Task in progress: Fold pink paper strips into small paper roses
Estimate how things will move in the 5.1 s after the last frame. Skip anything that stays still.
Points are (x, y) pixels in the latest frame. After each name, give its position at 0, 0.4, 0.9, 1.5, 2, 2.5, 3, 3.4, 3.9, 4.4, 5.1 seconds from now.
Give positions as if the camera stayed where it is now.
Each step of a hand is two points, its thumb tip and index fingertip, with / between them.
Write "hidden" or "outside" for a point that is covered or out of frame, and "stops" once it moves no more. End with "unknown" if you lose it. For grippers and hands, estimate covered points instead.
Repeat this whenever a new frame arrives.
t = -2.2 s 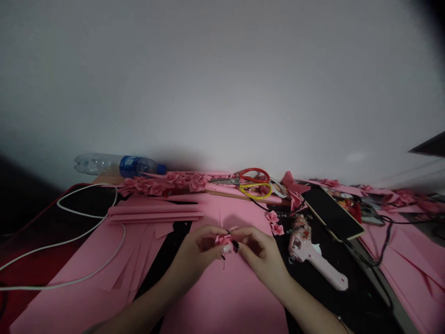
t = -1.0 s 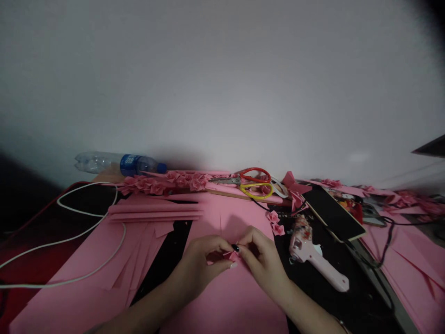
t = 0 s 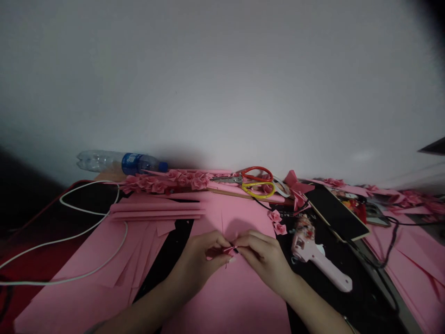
partly folded pink paper rose: (229, 251) (229, 251) (230, 252) (231, 249) (238, 266) (241, 268) (234, 251) (236, 249) (231, 248) (232, 253) (233, 254)
left hand: (232, 256)/(233, 255) (233, 256)/(233, 256) (233, 255)/(233, 256) (233, 255)/(233, 254) (240, 274)/(234, 262) (241, 274)/(237, 263) (237, 257)/(230, 246) (238, 251)/(234, 241) (238, 257)/(233, 248) (239, 262)/(233, 253) (241, 264)/(230, 254)
right hand: (239, 246)/(231, 248) (239, 247)/(232, 250) (239, 247)/(234, 251) (239, 246)/(240, 249) (239, 248)/(251, 263) (240, 247)/(251, 260) (240, 243)/(246, 258) (245, 242)/(247, 255) (242, 245)/(243, 250) (236, 246)/(244, 256) (236, 244)/(248, 252)

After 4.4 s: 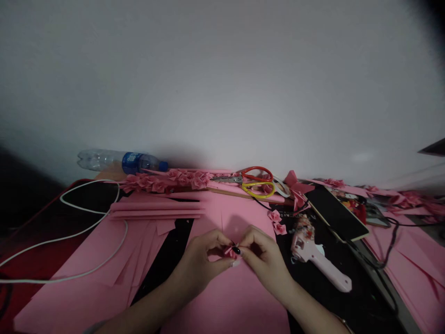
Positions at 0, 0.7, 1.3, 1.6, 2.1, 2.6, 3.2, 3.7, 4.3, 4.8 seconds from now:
left hand: (239, 261)/(232, 253) (241, 264)/(230, 253) (241, 266)/(232, 258) (238, 261)/(231, 251) (238, 264)/(233, 255) (233, 254)/(227, 248) stops
right hand: (236, 246)/(244, 255) (236, 243)/(248, 252) (236, 241)/(245, 251) (237, 238)/(246, 248) (240, 239)/(245, 246) (240, 243)/(228, 235) (238, 247)/(231, 251) (239, 246)/(235, 253) stops

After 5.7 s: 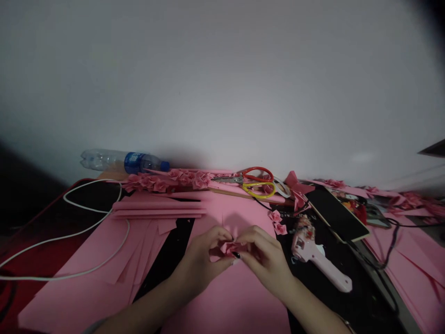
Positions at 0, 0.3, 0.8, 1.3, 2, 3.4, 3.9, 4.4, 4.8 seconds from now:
left hand: (235, 260)/(232, 248) (235, 261)/(229, 252) (239, 261)/(231, 253) (239, 265)/(233, 259) (234, 252)/(227, 247) (234, 256)/(232, 256) stops
right hand: (237, 250)/(235, 248) (239, 248)/(236, 252) (242, 247)/(244, 256) (239, 243)/(247, 254) (246, 243)/(237, 240) (239, 247)/(235, 254) stops

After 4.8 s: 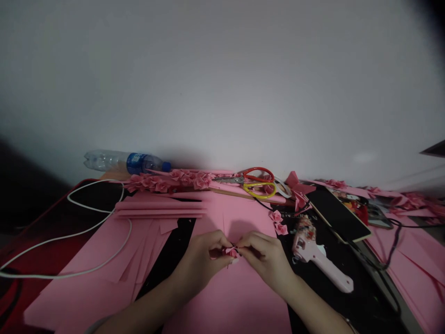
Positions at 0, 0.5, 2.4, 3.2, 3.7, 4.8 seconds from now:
partly folded pink paper rose: (232, 252) (231, 249) (224, 229) stops
pale pink hot glue gun: (315, 254) (315, 254) hidden (274, 231) (272, 234) (273, 236)
left hand: (235, 258)/(234, 256) (236, 257)/(230, 250) (228, 236)/(222, 227) (231, 240)/(227, 231) (229, 241)/(226, 233) (230, 237)/(225, 233)
right hand: (239, 247)/(237, 253) (240, 244)/(237, 239) unknown

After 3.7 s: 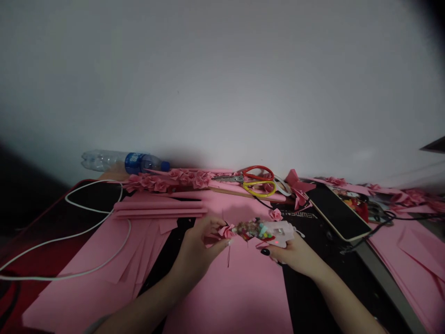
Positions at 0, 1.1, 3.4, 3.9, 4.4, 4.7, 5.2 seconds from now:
partly folded pink paper rose: (227, 232) (226, 229) (222, 224) (218, 220) stops
pale pink hot glue gun: (272, 232) (273, 234) (288, 248) (334, 251) (322, 248) (326, 253) (326, 257)
left hand: (229, 240)/(226, 231) (230, 236)/(225, 232) (226, 225)/(220, 221) (222, 219)/(215, 216) (223, 221)/(216, 217) stops
right hand: (260, 248)/(261, 247) (257, 247)/(256, 244) (301, 264)/(284, 243) (332, 264)/(321, 243) (345, 265)/(323, 243) (333, 241)/(327, 227) (291, 220)/(284, 219)

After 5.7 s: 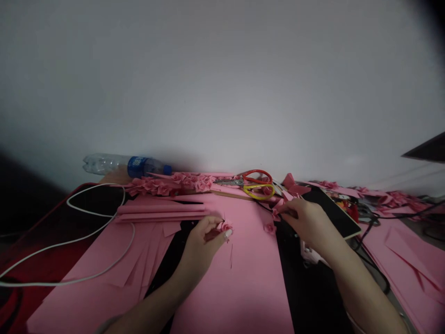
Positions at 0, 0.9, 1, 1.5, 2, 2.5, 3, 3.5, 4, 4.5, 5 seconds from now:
partly folded pink paper rose: (225, 228) (229, 233) (229, 234) (230, 234) (230, 233) (231, 235) (231, 235) (231, 234) (232, 234) (234, 240) (236, 242)
small finished pink paper rose: (277, 212) (197, 198) (192, 200) stops
small finished pink paper rose: (270, 227) (270, 227) (270, 227) (244, 209) (228, 198) (216, 191) (197, 186) (189, 193) stops
left hand: (231, 231)/(225, 228) (234, 237)/(232, 234) (234, 238)/(231, 234) (235, 237)/(231, 235) (235, 237)/(231, 234) (235, 240)/(230, 233) (237, 239)/(232, 234) (233, 240)/(230, 234) (234, 241)/(230, 232) (239, 245)/(238, 240) (240, 248)/(238, 244)
right hand: (284, 213)/(276, 213) (201, 193)/(194, 197) (215, 190)/(208, 193) (250, 209)/(243, 206) (231, 203)/(227, 203) (225, 190)/(217, 187) (206, 184)/(194, 184) (229, 186)/(219, 183) (246, 240)/(241, 234) (246, 239)/(241, 239) (245, 241)/(242, 242)

